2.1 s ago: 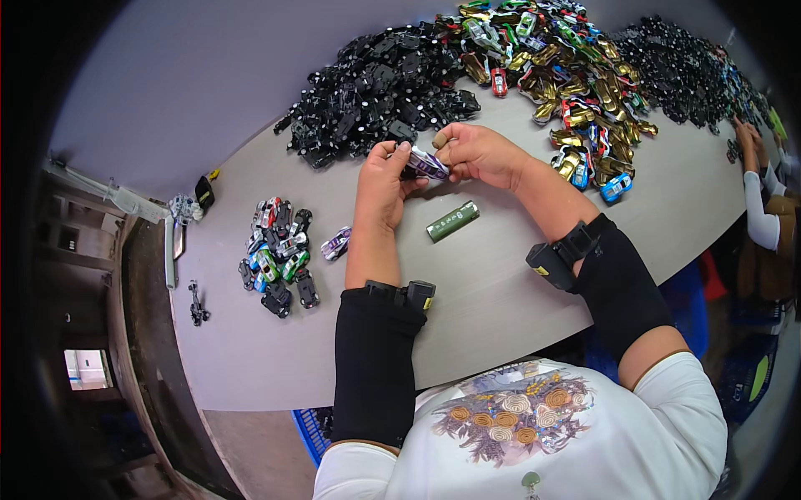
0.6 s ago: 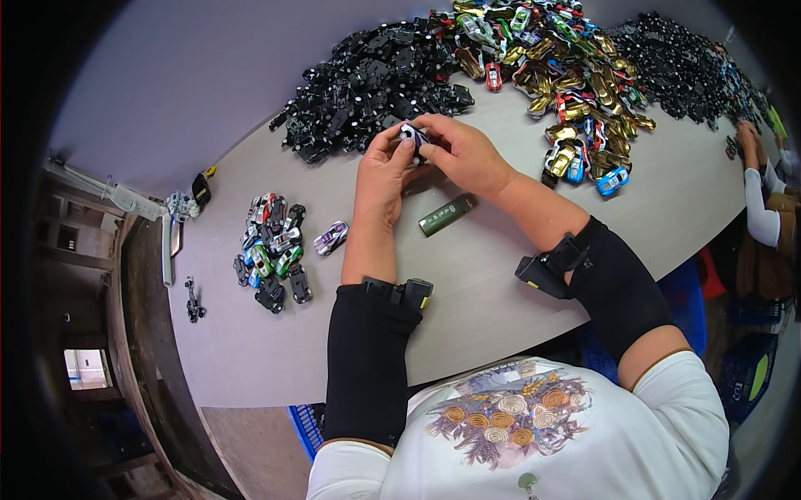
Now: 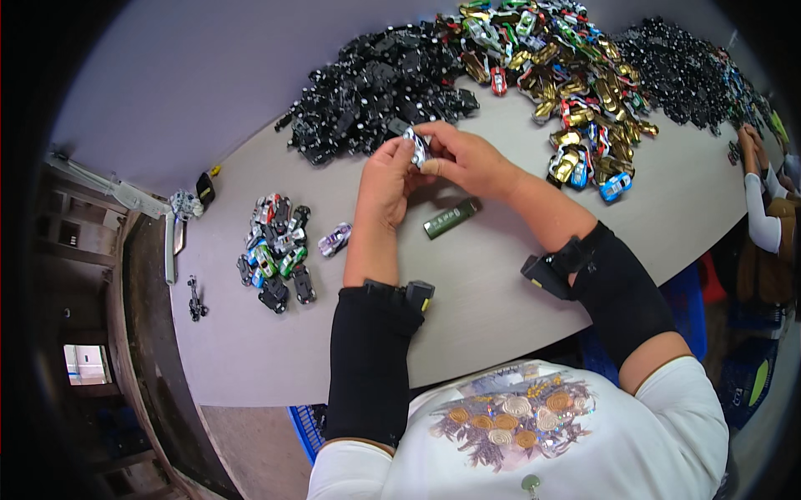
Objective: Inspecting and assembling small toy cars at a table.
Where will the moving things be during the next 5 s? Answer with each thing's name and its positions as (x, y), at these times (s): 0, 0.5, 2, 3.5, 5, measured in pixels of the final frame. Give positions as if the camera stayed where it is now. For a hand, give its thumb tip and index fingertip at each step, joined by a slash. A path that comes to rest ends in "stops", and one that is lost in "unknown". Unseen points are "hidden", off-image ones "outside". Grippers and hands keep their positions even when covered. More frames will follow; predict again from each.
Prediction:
purple and white toy car: (417, 147) (421, 149) (421, 153) (454, 165) (333, 176)
green cylindrical tool: (451, 217) (451, 217) (464, 176) (467, 143) (502, 81)
left hand: (410, 139)/(420, 141) (410, 140)/(426, 147) (429, 145)/(420, 143) (461, 165)/(461, 159) (342, 187)/(340, 166)
right hand: (427, 167)/(418, 133) (428, 168)/(423, 143) (449, 164)/(442, 167) (462, 137)/(459, 144) (498, 91)/(507, 85)

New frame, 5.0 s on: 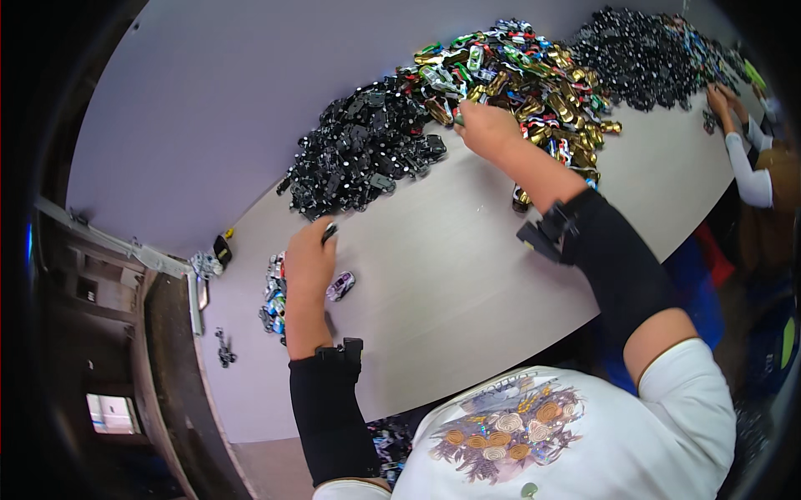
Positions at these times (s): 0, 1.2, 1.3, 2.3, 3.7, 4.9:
purple and white toy car: (328, 234) (334, 266) stops
green cylindrical tool: (459, 119) (450, 172) (451, 171) (454, 171) (447, 193) (445, 206)
red and white toy car shell: hidden (427, 172) (429, 173) (429, 174) (419, 197) hidden
black toy car chassis: (382, 182) (408, 196) (407, 192) (403, 198) (415, 199) (396, 205)
left hand: (339, 242)/(334, 224) (407, 192)/(403, 180) (403, 191)/(397, 177) (411, 194)/(416, 192) (412, 190)/(415, 181) (396, 186)/(397, 196)
right hand: (458, 130)/(465, 122) (439, 183)/(435, 160) (438, 181)/(435, 158) (434, 183)/(431, 161) (434, 213)/(417, 184) (426, 204)/(422, 198)

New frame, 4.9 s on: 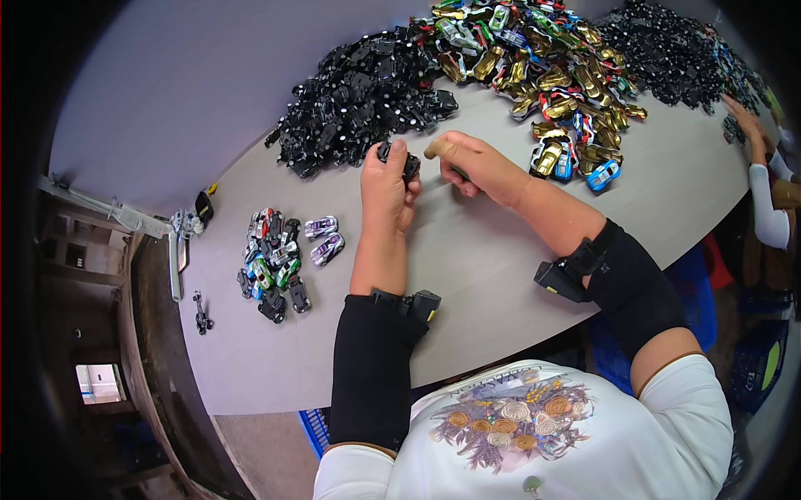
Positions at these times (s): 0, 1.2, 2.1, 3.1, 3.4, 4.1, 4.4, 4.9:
green cylindrical tool: (456, 167) (446, 154) (448, 154) (455, 144) stops
black toy car chassis: (399, 160) (403, 153) (425, 160) (431, 155) (429, 157) (431, 146) (432, 145) (431, 158)
left hand: (401, 139)/(401, 151) (408, 143)/(403, 145) (417, 151)/(428, 148) (423, 147)/(435, 145) (420, 148)/(425, 146) (424, 145)/(426, 138) (426, 146)/(429, 139) (422, 156)/(425, 147)
right hand: (434, 162)/(430, 156) (434, 166)/(427, 150) (431, 172)/(427, 152) (436, 153)/(440, 140) (436, 153)/(436, 144) (435, 152)/(435, 141) (434, 151)/(436, 138) (438, 150)/(435, 155)

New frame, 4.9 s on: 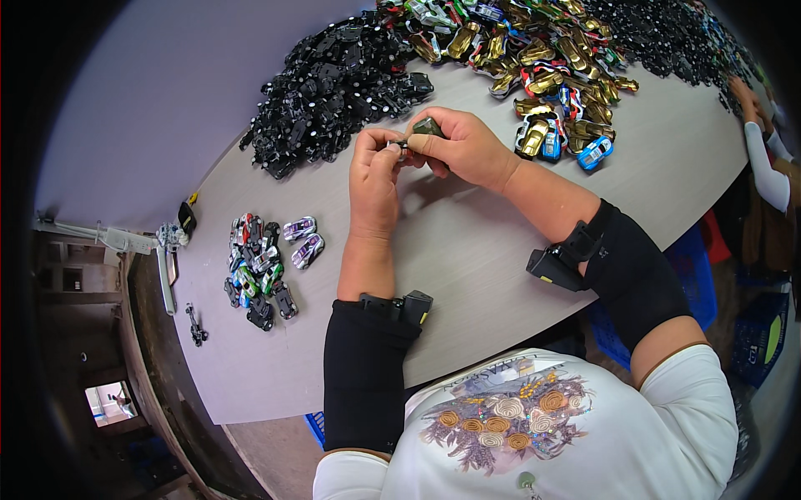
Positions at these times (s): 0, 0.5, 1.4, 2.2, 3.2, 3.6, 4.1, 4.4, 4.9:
green cylindrical tool: (428, 129) (433, 122) (432, 130) (429, 149) (420, 137) (420, 139) (419, 139) (422, 117) (424, 125)
black toy car chassis: (404, 147) (406, 146) (406, 152) (396, 150) (382, 142) (381, 143) (386, 143) (404, 147) (410, 148)
left hand: (394, 147)/(397, 136) (403, 150)/(410, 135) (395, 139)/(408, 139) (388, 134)/(393, 130) (383, 133)/(371, 133) (383, 134)/(370, 135) (390, 136)/(374, 136) (405, 139)/(403, 134) (419, 148)/(424, 146)
right hand: (410, 139)/(409, 144) (416, 133)/(413, 136) (415, 154)/(413, 135) (415, 160)/(409, 143) (413, 143)/(404, 135) (414, 145)/(401, 137) (410, 145)/(401, 138) (421, 117)/(411, 114) (422, 130)/(416, 132)

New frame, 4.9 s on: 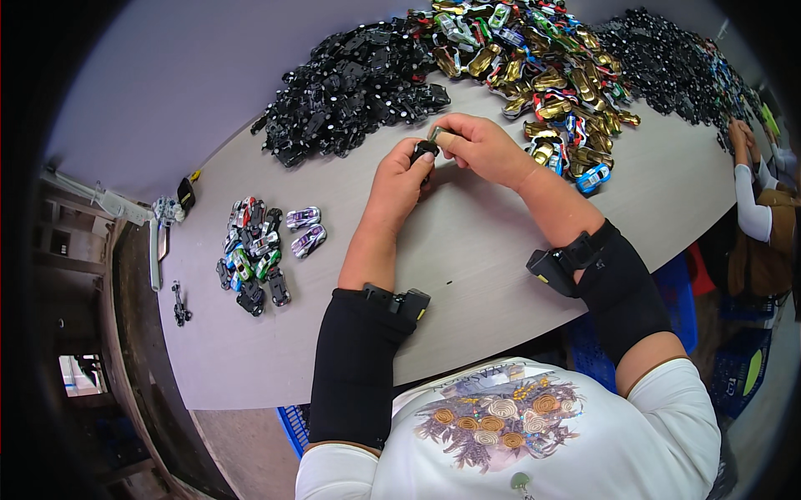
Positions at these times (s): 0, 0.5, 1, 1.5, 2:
green cylindrical tool: (439, 134) (437, 143) (458, 81) (445, 137) (555, 156)
black toy car chassis: (423, 154) (425, 155) (272, 202) hidden hidden
small bunch of black car chassis: hidden hidden hidden (411, 134) (436, 142)
left hand: (432, 155)/(436, 154) (433, 160)/(432, 163) (281, 208)/(278, 191) (366, 181)/(365, 150) (428, 159)/(429, 136)
right hand: (437, 138)/(430, 140) (435, 148)/(435, 141) (453, 86)/(458, 77) (445, 149)/(435, 134) (555, 168)/(543, 140)

